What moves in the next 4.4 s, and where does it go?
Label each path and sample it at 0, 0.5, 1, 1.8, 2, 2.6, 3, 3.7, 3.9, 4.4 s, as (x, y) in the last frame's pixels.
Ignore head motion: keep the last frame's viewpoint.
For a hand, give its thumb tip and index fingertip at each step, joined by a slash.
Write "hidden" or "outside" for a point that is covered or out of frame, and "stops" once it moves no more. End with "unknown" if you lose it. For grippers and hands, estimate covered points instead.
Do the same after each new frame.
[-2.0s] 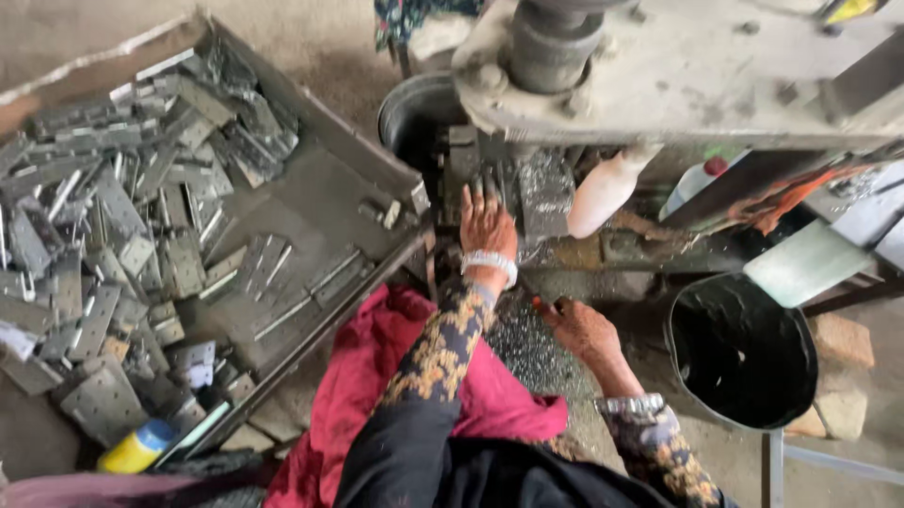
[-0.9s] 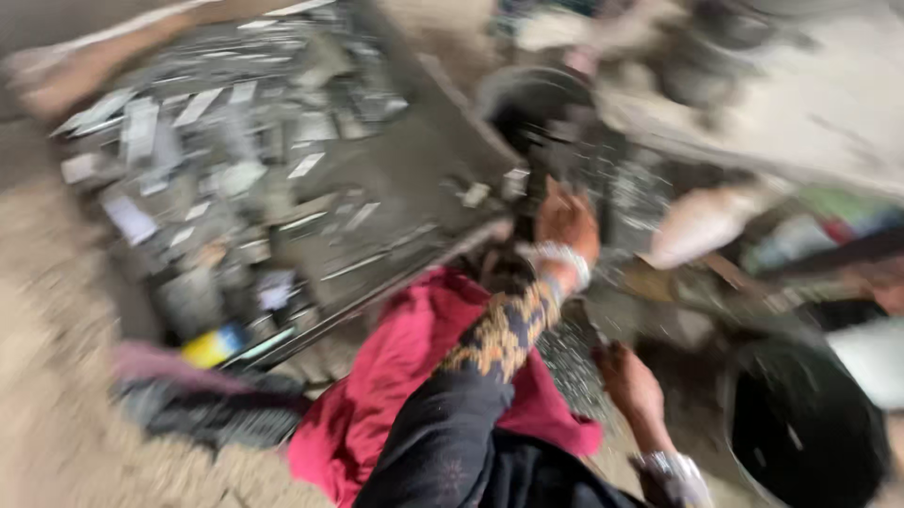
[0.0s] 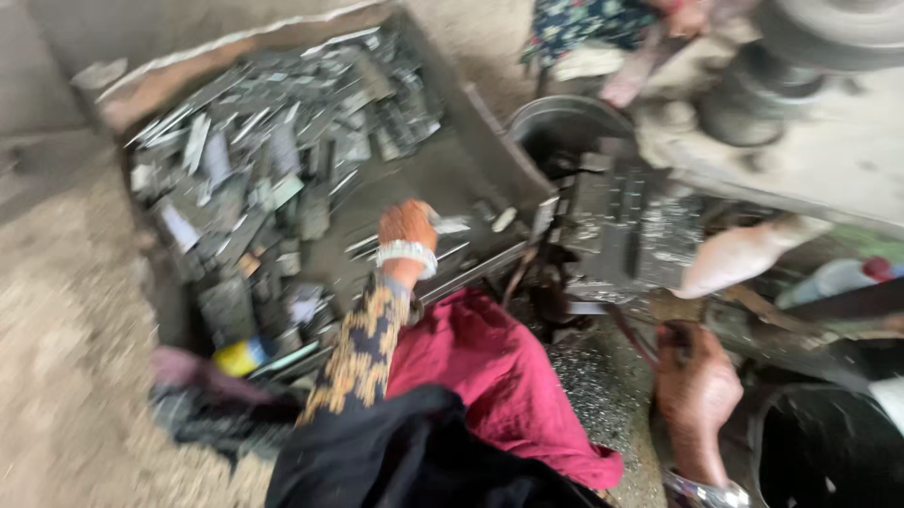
metal lever handle: (636, 340) (629, 337) (617, 366) (618, 359) (617, 351) (618, 370) (613, 360) stops
steel hinge: (446, 226) (612, 256) (600, 240) (613, 213) (606, 219) (605, 219) (607, 220) (604, 224) (603, 225) (608, 210)
left hand: (430, 213)/(433, 209) (614, 289)/(608, 261) (611, 274)/(606, 270) (619, 236)/(611, 220) (614, 249)/(609, 225) (612, 241)/(615, 214) (612, 246)/(614, 221) (604, 254)/(613, 223) (605, 251)/(607, 224) (616, 234)/(613, 219)
right hand: (660, 330)/(672, 326) (642, 340)/(668, 332) (607, 375)/(621, 381) (613, 368)/(630, 372) (626, 379)/(618, 359) (612, 379)/(631, 386) (615, 381)/(634, 388) (614, 385)/(641, 387) (611, 388)/(636, 389) (616, 391)/(638, 395)

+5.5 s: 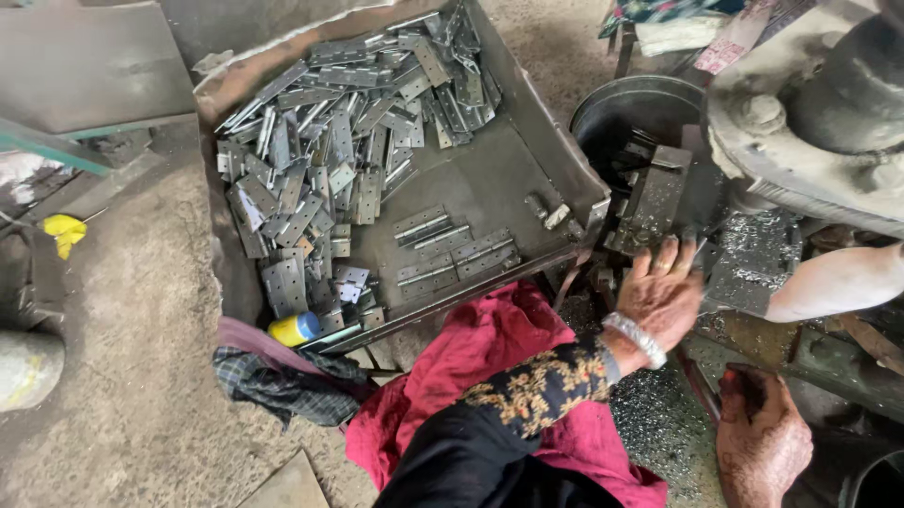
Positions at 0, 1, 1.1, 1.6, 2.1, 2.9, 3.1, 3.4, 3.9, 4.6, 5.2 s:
metal lever handle: (698, 384) (690, 363) (690, 363) (691, 371) (687, 388) (684, 386) (686, 376) (684, 386) (692, 380) (703, 356) (699, 352)
steel hinge: (685, 254) (666, 253) (667, 253) (678, 245) (685, 248) (692, 231) (686, 233) (688, 221) (674, 213) (700, 198) (700, 198)
steel hinge: (421, 226) (421, 226) (421, 226) (421, 226) (421, 226) (421, 226) (421, 226) (421, 226) (421, 226) (444, 216) (436, 217)
left hand: (687, 297)/(683, 287) (670, 283)/(673, 254) (672, 281)/(673, 250) (694, 275)/(683, 240) (694, 283)/(681, 247) (702, 264)/(699, 227) (694, 258)/(700, 224) (704, 239)/(700, 206) (707, 242)/(705, 215) (431, 219)/(435, 204) (430, 216)/(429, 200)
right hand: (726, 379)/(740, 379) (685, 384)/(711, 382) (686, 384)/(708, 381) (680, 393)/(703, 396) (677, 403)/(693, 398) (679, 393)/(704, 404) (677, 397)/(705, 413) (680, 400)/(693, 409) (671, 395)/(690, 404) (734, 360)/(756, 351) (725, 352)/(745, 349)

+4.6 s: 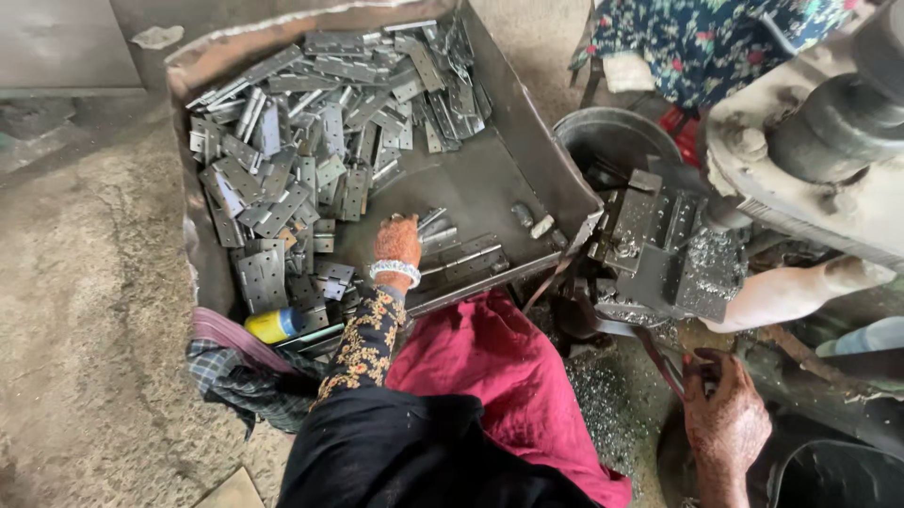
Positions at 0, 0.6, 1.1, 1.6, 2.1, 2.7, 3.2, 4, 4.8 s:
metal lever handle: (661, 364) (657, 360) (655, 362) (651, 377) (644, 373) (640, 382) (638, 388) (633, 383) (662, 380)
steel hinge: (428, 220) (421, 220) (644, 282) (646, 275) (648, 252) (646, 253) (641, 253) (653, 220) (657, 262)
left hand: (414, 222)/(418, 207) (415, 219)/(413, 203) (646, 301)/(652, 281) (650, 292)/(648, 266) (663, 274)/(654, 249) (656, 276)/(651, 254) (655, 267)/(654, 246) (665, 245)/(663, 217) (678, 284)/(686, 253)
right hand: (688, 367)/(705, 360) (679, 361)/(695, 358) (674, 373)/(690, 365) (648, 390)/(669, 387) (636, 390)/(655, 397) (634, 400)/(644, 390) (626, 397)/(644, 406) (623, 396)/(639, 409) (679, 373)/(693, 371)

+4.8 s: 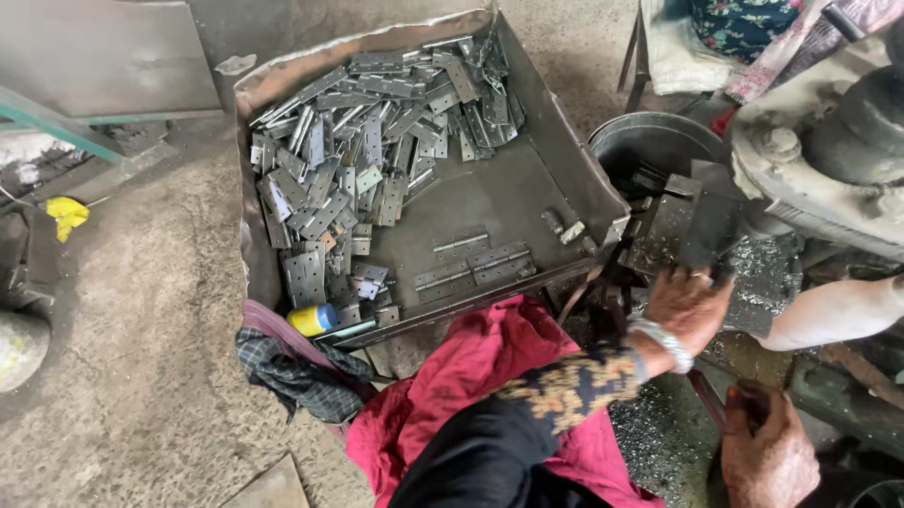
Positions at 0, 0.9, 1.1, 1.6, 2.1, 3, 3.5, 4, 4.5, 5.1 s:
metal lever handle: (709, 399) (695, 384) (695, 384) (694, 389) (692, 381) (692, 390) (695, 390) (693, 397) (682, 404) (682, 402)
steel hinge: (702, 272) (685, 299) (683, 299) (675, 295) (677, 287) (680, 284) (678, 284) (684, 275) (685, 275) (697, 242)
left hand: (726, 296)/(736, 262) (679, 322)/(709, 301) (690, 323)/(717, 308) (675, 328)/(676, 292) (670, 328)/(667, 300) (681, 321)/(675, 283) (685, 319)/(676, 292) (706, 314)/(690, 271) (652, 261)/(674, 238) (700, 273)/(696, 244)
right hand: (728, 392)/(745, 391) (717, 392)/(732, 395) (718, 395)/(734, 394) (712, 403)/(726, 394) (709, 393)/(725, 385) (682, 398)/(708, 385) (684, 403)/(710, 386) (685, 419)/(719, 397) (688, 433)/(692, 435) (675, 411)/(701, 419)

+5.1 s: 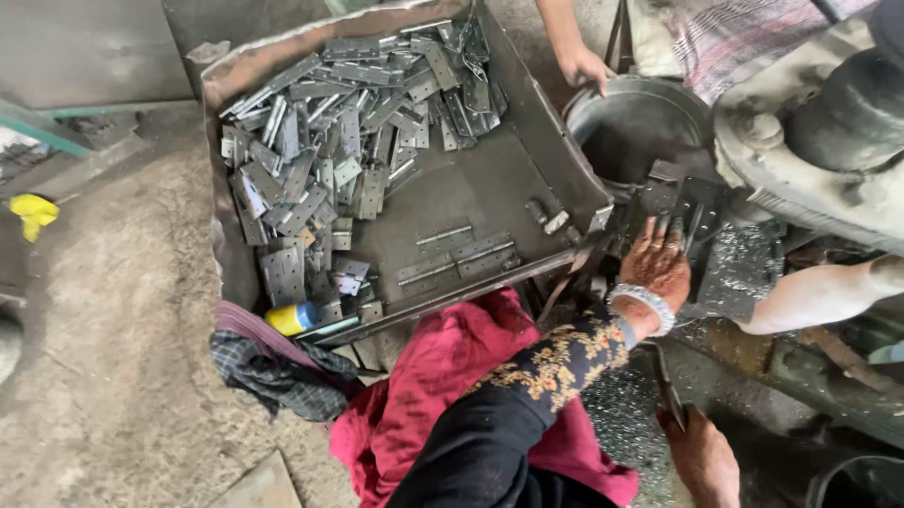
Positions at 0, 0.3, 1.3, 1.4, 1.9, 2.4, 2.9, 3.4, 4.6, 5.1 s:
metal lever handle: (668, 387) (675, 378) (683, 361) (689, 360) (694, 350) (687, 360) (686, 373) (677, 374) (670, 391) (675, 392)
steel hinge: (682, 229) (680, 228) (700, 217) (700, 217) (700, 217) (700, 217) (700, 217) (700, 217) (700, 217) hidden
steel hinge: (427, 274) (427, 274) (427, 274) (427, 274) (427, 266) (432, 256) (444, 250) (588, 273) (672, 267) (680, 252)
left hand: (686, 260)/(682, 230) (683, 258)/(684, 224) (547, 266)/(548, 255) (468, 254)/(468, 228) (441, 290)/(415, 242) (441, 273)/(416, 238) (440, 256)/(425, 246) (564, 271)/(573, 252) (670, 296)/(663, 286) (683, 275)/(686, 250)
right hand: (661, 396)/(686, 403) (661, 409)/(676, 399) (716, 370)/(735, 377) (726, 362)/(736, 372) (735, 353)/(756, 365) (707, 384)/(732, 381) (679, 393)/(709, 390) (666, 399)/(702, 390) (662, 403)/(685, 415) (667, 400)/(686, 412)

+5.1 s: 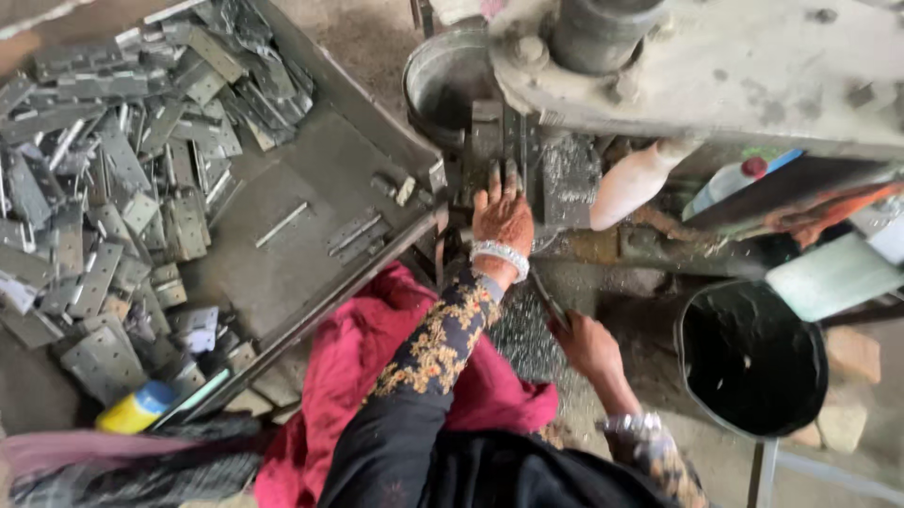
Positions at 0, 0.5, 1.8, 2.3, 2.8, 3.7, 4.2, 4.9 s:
metal lever handle: (551, 303) (549, 303) (556, 288) (547, 286) (549, 289) (544, 296) (549, 306) (555, 279)
steel hinge: (511, 181) (508, 184) (538, 193) (511, 194) (512, 178) (507, 156) (512, 150) (521, 144)
left hand: (523, 200)/(520, 176) (519, 204)/(515, 192) (551, 202)/(555, 183) (523, 226)/(514, 206) (527, 205)/(517, 188) (520, 182)/(515, 162) (525, 171)/(523, 144) (307, 220)/(278, 206)
right hand: (546, 313)/(565, 315) (545, 314)/(564, 321) (565, 279)/(580, 264) (556, 284)/(578, 264) (547, 305)/(566, 300) (547, 310)/(567, 312) (543, 318)/(562, 313) (578, 263)/(593, 259)

